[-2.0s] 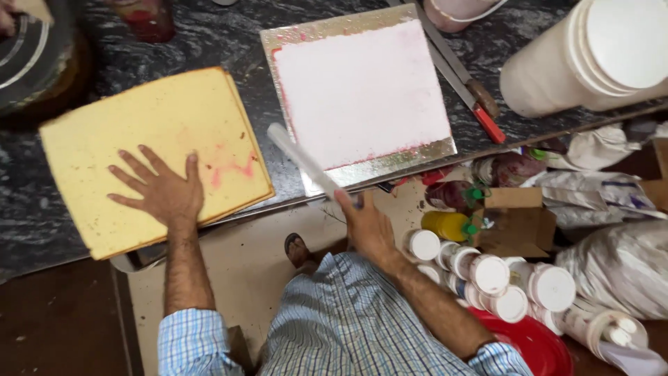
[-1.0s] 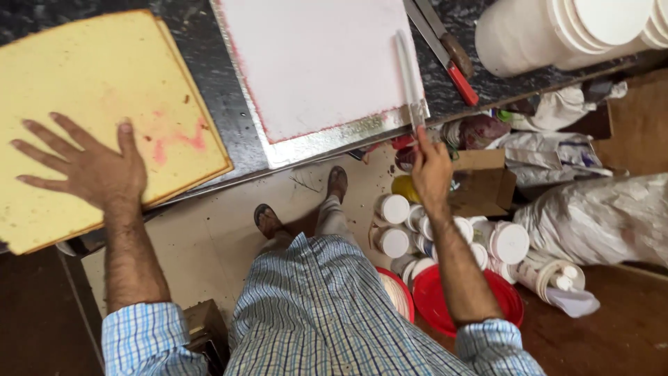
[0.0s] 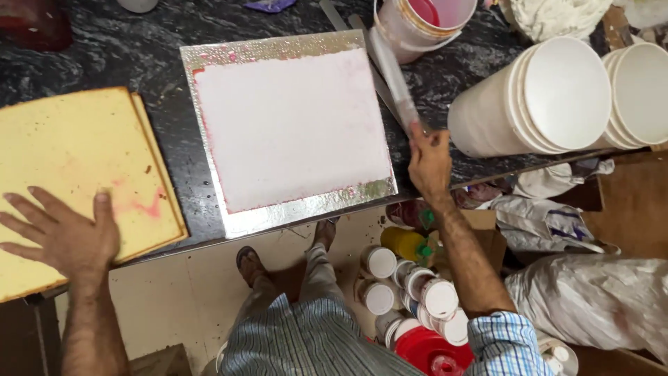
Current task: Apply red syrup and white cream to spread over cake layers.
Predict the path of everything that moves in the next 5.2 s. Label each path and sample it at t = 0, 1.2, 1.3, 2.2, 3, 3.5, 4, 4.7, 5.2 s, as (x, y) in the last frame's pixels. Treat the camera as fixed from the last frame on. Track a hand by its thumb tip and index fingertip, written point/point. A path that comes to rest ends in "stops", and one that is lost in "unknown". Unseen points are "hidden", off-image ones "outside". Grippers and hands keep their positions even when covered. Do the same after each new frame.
blue-handled palette knife: (405, 107) (392, 68) (421, 70) (186, 109) (409, 174) (562, 106) hidden hidden hidden
sponge cake sheet with a pink mark: (71, 188) (71, 188) (71, 188) (71, 188) (71, 188) (71, 188) (71, 188) (52, 241) (56, 246)
left hand: (103, 194)/(27, 191) (101, 207)/(32, 203) (100, 213)/(29, 211) (100, 216)/(43, 213) (82, 212)/(8, 217) (120, 197)/(73, 208) (138, 229)/(79, 220) outside outside
right hand: (416, 141)/(415, 121) (414, 108)/(406, 86) (444, 91)/(421, 69) (226, 107)/(218, 101) (445, 172)/(419, 156) (560, 133)/(559, 110) unknown

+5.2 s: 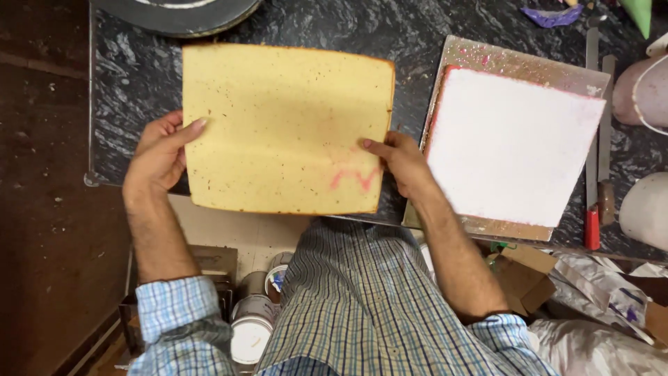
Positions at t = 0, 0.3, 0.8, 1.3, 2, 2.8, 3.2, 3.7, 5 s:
sponge cake sheet with a pink mark: (287, 129) (286, 131) (279, 133) (546, 160) (545, 143) (530, 140) (505, 139) (497, 134) (477, 141)
left hand: (203, 123)/(196, 113) (206, 132)/(213, 119) (221, 147)/(225, 109) (477, 156)/(480, 122) (484, 144)/(475, 115) (476, 148)/(464, 126) (455, 197)/(437, 176) (433, 187)/(415, 164) (526, 168)/(521, 122)
right hand: (364, 144)/(376, 137) (367, 144)/(360, 134) (373, 169)/(368, 126) (606, 218)/(613, 181) (607, 195)/(619, 156) (588, 178)/(600, 153) (553, 207)/(571, 184) (552, 218)/(589, 208) (580, 109)/(621, 83)

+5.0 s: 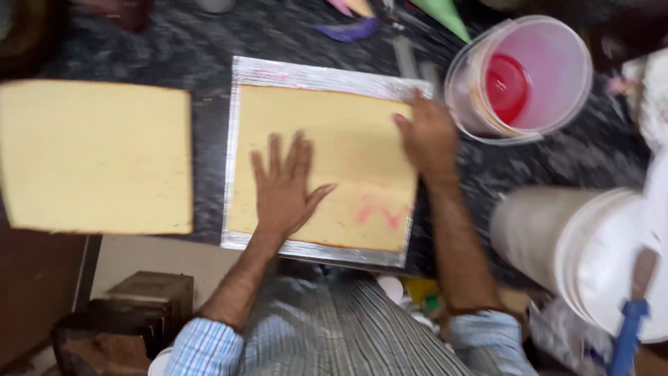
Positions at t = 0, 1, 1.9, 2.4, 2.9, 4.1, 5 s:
sponge cake sheet with a pink mark: (322, 167) (321, 149) stops
small clear measuring cup: hidden hidden hidden hidden hidden (536, 80) (562, 108)
translucent syrup pail with handle: (520, 80) (520, 80) (520, 80) (520, 80) (520, 80) (559, 82) (515, 113)
left hand: (339, 188)/(317, 142) (233, 167)/(231, 140) (292, 133)/(278, 103) (260, 191)/(247, 156) (270, 217)/(248, 147) (527, 115)/(516, 68) (446, 158)/(440, 123)
right hand: (394, 119)/(420, 86) (290, 198)/(257, 175) (303, 133)/(289, 109) (327, 184)/(354, 153) (339, 157)/(384, 126) (551, 80)/(549, 73) (609, 119)/(598, 89)

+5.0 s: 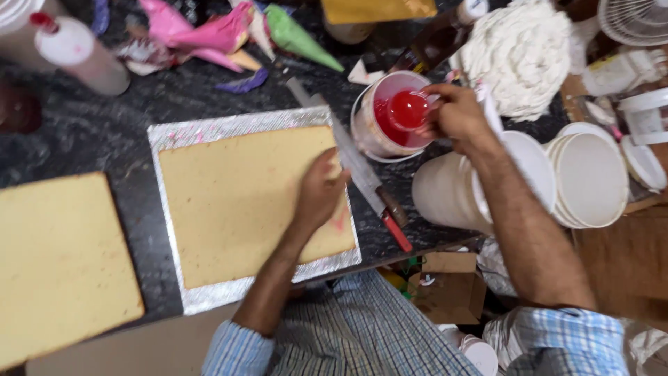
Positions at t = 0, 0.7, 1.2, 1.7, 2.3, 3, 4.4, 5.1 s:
small clear measuring cup: (408, 111) (260, 222) (212, 220) (180, 169) (217, 133) (351, 108) (335, 136) (219, 166)
left hand: (345, 172)/(331, 148) (229, 265)/(172, 233) (227, 258)/(173, 223) (216, 218)/(163, 186) (233, 195)/(165, 171) (349, 217)/(321, 159) (332, 241)/(306, 178) (229, 216)/(161, 182)
right hand: (437, 110)/(423, 92) (279, 219)/(270, 200) (226, 215)/(223, 195) (197, 163)/(189, 146) (239, 127)/(229, 109) (373, 107)/(368, 89) (356, 133)/(349, 116) (239, 158)/(230, 144)

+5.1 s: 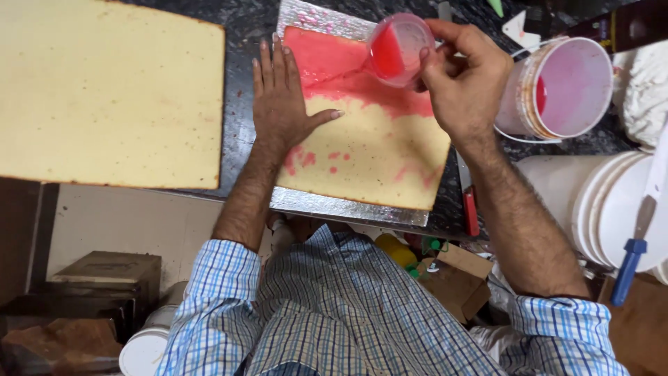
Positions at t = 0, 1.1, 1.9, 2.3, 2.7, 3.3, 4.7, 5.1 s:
small clear measuring cup: (399, 49) (425, 91) (522, 77) (534, 63) (572, 81) (379, 102) (453, 138) (348, 131)
left hand: (342, 116)/(287, 48) (353, 124)/(290, 62) (424, 160)/(407, 87) (443, 130)/(432, 56) (413, 194)/(415, 128) (311, 145)/(262, 76) (376, 201)/(347, 129) (304, 177)/(249, 113)
right hand: (429, 49)/(430, 27) (440, 110)/(435, 100) (511, 99)/(504, 86) (553, 77)/(536, 53) (605, 86)/(597, 55) (408, 95)/(402, 78) (479, 140)/(480, 120) (376, 128)/(373, 106)

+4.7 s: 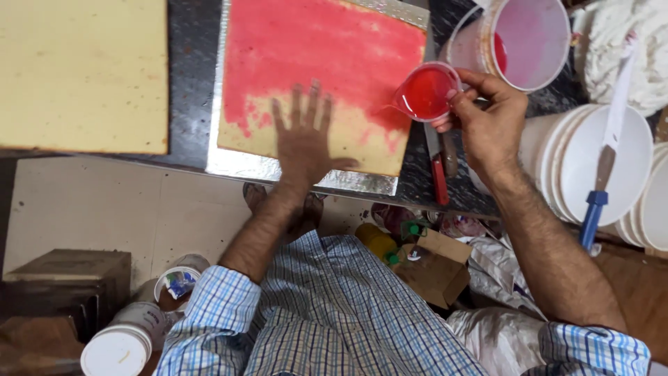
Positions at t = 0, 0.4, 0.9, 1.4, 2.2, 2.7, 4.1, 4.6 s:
small clear measuring cup: (429, 92) (323, 80) (412, 103) (401, 117) (349, 114) (406, 140) outside (442, 24)
left hand: (359, 167)/(329, 95) (286, 141)/(231, 78) (362, 174)/(325, 99) (346, 182)/(309, 116) (322, 169)/(262, 100) (385, 212)/(351, 151) (346, 94)/(307, 12) (381, 165)/(386, 85)
right hand: (453, 91)/(454, 73) (349, 73)/(347, 53) (434, 100)/(435, 82) (422, 114)/(421, 98) (372, 112)/(371, 95) (428, 141)/(433, 129) outside (454, 47)/(457, 50)

